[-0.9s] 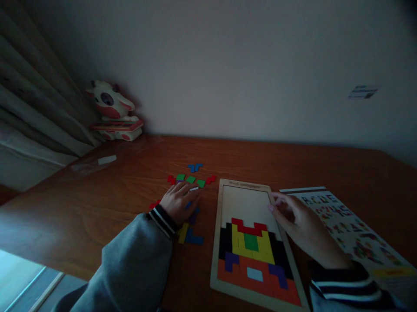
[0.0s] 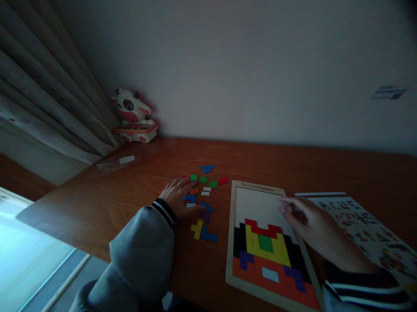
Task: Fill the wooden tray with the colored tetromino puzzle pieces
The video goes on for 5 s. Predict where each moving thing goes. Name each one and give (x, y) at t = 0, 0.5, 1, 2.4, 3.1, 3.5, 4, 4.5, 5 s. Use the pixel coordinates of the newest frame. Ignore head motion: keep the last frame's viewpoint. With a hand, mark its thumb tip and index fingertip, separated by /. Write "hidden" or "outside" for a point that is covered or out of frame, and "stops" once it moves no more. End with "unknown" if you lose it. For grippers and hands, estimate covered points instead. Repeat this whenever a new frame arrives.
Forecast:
purple puzzle piece: hidden (176, 213) (175, 216) (172, 219) (185, 213) (225, 203) (239, 214) (241, 220) (242, 221)
purple puzzle piece: (206, 216) (206, 216) hidden (206, 224) (252, 207) (286, 214) (291, 231) (289, 233) (289, 233)
left hand: (202, 209)/(197, 183) (184, 204)/(183, 202) (180, 218)/(176, 211) (171, 225)/(169, 217) (185, 218)/(183, 213) (223, 205)/(225, 202) (237, 211)/(239, 210) (241, 217)/(240, 215) (242, 217)/(240, 216)
right hand: (282, 209)/(278, 203) (268, 213)/(264, 208) (213, 233)/(204, 216) (212, 225)/(210, 223) (256, 213)/(256, 211) (292, 217)/(287, 212) (295, 227)/(289, 229) (291, 230)/(287, 230) (291, 231)/(287, 232)

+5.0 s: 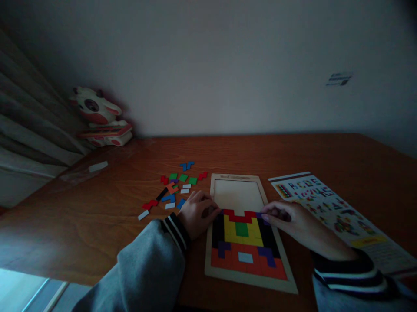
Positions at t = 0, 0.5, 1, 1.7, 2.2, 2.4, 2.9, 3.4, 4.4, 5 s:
green square piece: hidden hidden hidden hidden (176, 190) (177, 192) hidden hidden (174, 190) (172, 175)
green square piece: (183, 178) (183, 178) (184, 179) (186, 189) stops
green square piece: (193, 180) (193, 180) (193, 180) (193, 180) (193, 180) (193, 180) (193, 180) (193, 180) (190, 188) (181, 186)
left hand: (219, 210)/(218, 209) (213, 205)/(213, 202) (197, 196)/(196, 185) (186, 196)/(185, 186) (175, 196)/(177, 186) (175, 201)/(175, 189) (177, 199)/(181, 192) (184, 195)/(191, 189) (175, 194)/(178, 187) (173, 176)/(172, 175)
right hand: (263, 215)/(261, 217) (259, 210)/(256, 212) (257, 208)/(256, 209) (257, 205)/(255, 206) (252, 201)/(250, 203) (247, 202)/(245, 205) (242, 203)/(242, 205) (238, 203)/(236, 204) (194, 192)/(192, 186) (183, 191)/(185, 187)

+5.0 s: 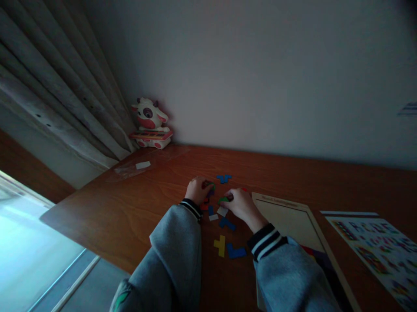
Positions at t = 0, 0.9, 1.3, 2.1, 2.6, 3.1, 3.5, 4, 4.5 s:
green square piece: (212, 187) (211, 187) (212, 189) (275, 198) (277, 212) (273, 226) (272, 228) (272, 227) (275, 232)
green square piece: (210, 185) (210, 184) (213, 186) (272, 195) (275, 205) (271, 216) (268, 217) (271, 219) (273, 219)
green square piece: (223, 201) (243, 196) (304, 201) (294, 204) (288, 213) (296, 224) (303, 228) (309, 228) (320, 238)
green square piece: (225, 198) (247, 195) (314, 201) (317, 203) (305, 210) (311, 221) (317, 225) (323, 225) (334, 233)
left hand: (212, 186)/(211, 184) (217, 187)/(215, 184) (217, 188)/(214, 182) (274, 201)/(271, 196) (273, 209)/(271, 204) (269, 221)/(272, 214) (267, 222)/(272, 216) (269, 221)/(276, 221) (271, 222)/(275, 221)
right hand: (222, 203)/(224, 199) (242, 197)/(239, 194) (301, 199)/(299, 196) (299, 204)/(289, 197) (292, 211)/(283, 203) (296, 220)/(288, 216) (300, 223)/(291, 219) (307, 224)/(299, 221) (314, 231)/(307, 229)

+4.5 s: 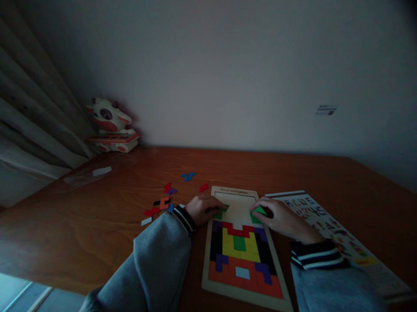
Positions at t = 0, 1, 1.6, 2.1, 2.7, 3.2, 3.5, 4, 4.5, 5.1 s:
green square piece: (260, 211) (253, 204) (255, 201) (251, 205) (250, 210) (252, 210) (253, 212) (254, 217) stops
blue puzzle piece: (192, 175) (192, 175) (192, 175) (192, 175) (192, 175) (192, 175) (192, 175) (192, 175) (198, 185) (198, 189)
left hand: (221, 211)/(226, 209) (222, 212)/(227, 210) (220, 205)/(221, 203) (216, 201)/(219, 197) (220, 208)/(225, 207) (221, 210)/(226, 210) (220, 211)/(225, 211) (203, 190)/(204, 182) (198, 191)/(197, 190) (194, 191)/(199, 187)
right hand: (254, 212)/(251, 212) (247, 206)/(243, 205) (249, 201)/(245, 200) (251, 201)/(247, 197) (248, 206)/(244, 204) (247, 210)/(245, 204) (248, 211)/(244, 208) (248, 207)/(245, 204) stops

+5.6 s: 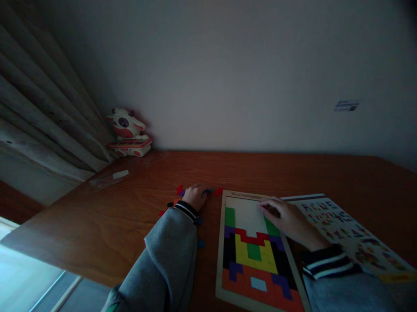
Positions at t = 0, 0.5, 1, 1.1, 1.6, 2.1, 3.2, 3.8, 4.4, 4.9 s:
blue puzzle piece: (209, 191) (219, 192) (245, 204) (240, 208) (247, 202) (249, 199) (250, 199) (252, 198) (250, 198) (248, 197)
blue puzzle piece: hidden (212, 193) (239, 201) (246, 203) (254, 200) (257, 198) (258, 197) (260, 196) (255, 194) (255, 196)
blue L-shaped piece: (201, 244) (201, 244) (201, 248) (201, 249) (200, 254) (196, 223) (206, 222) (209, 224) (228, 182) (233, 194)
blue L-shaped piece: hidden hidden hidden hidden (195, 221) hidden (209, 227) (209, 228) (231, 186) (239, 198)
left hand: (204, 193)/(209, 191) (216, 194)/(218, 192) (241, 216)/(244, 211) (236, 214)/(238, 207) (191, 259)/(202, 248) (188, 227)/(196, 220) (200, 224)/(206, 217) (204, 229)/(204, 225) (232, 188)/(231, 185) (240, 199)/(238, 198)
right hand: (262, 208)/(259, 209) (261, 204)/(257, 203) (245, 208)/(238, 204) (247, 206)/(241, 203) (253, 201)/(249, 198) (256, 198)/(253, 196) (256, 198)/(253, 195) (258, 196)/(255, 194) (254, 196)/(250, 194) (259, 197)/(254, 193)

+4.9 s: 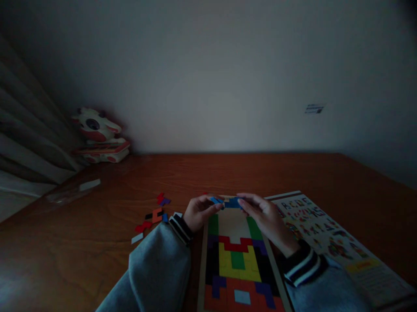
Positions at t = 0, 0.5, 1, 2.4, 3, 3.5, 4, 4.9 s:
blue puzzle piece: (229, 204) (239, 207) (240, 213) (246, 233) stops
blue puzzle piece: (237, 202) (235, 198) (237, 204) (233, 212) (233, 209) (227, 217) (220, 227) (221, 232)
blue L-shaped piece: (215, 200) (215, 199) (215, 199) (220, 205) (212, 196) (212, 197) (213, 197) (209, 194)
left hand: (221, 207)/(221, 204) (222, 206)/(222, 206) (222, 205)/(221, 204) (226, 214)/(226, 213) (220, 202)/(218, 201) (220, 202)/(219, 202) (220, 203)/(219, 202) (217, 204)/(215, 199)
right hand: (240, 202)/(236, 198) (241, 203)/(239, 196) (240, 208)/(239, 203) (237, 215)/(234, 208) (236, 214)/(233, 205) (230, 221)/(226, 211) (223, 228)/(222, 220) (234, 215)/(232, 204)

